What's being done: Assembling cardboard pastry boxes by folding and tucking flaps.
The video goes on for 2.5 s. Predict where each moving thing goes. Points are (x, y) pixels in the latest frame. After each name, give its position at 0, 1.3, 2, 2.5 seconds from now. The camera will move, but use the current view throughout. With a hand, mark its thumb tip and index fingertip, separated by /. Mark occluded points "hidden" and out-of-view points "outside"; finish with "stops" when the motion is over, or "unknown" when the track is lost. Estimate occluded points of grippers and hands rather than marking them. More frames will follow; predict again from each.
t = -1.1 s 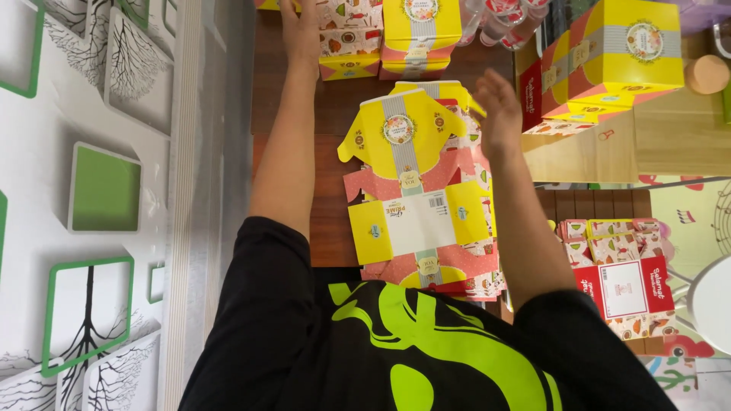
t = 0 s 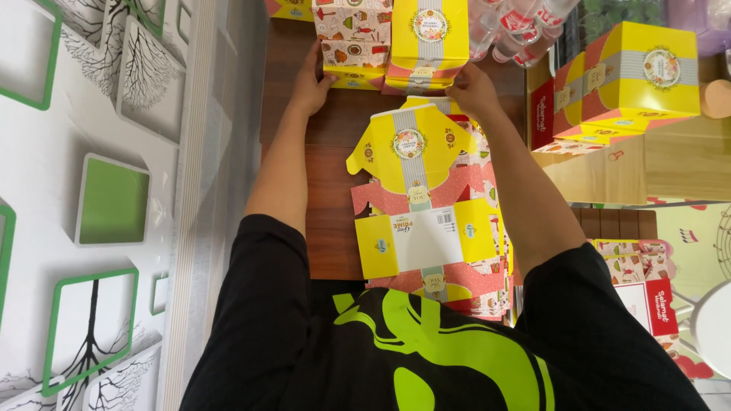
stack of folded boxes with food-pattern top: (353, 43) (290, 56) stops
stack of folded boxes with yellow top: (427, 43) (360, 64) stops
left hand: (333, 78)/(319, 40) (353, 177)/(328, 151) (382, 197)/(365, 175) (395, 188)/(394, 175)
right hand: (446, 93)/(446, 78) (492, 158)/(503, 131) (478, 198)/(487, 179) (437, 225)/(451, 191)

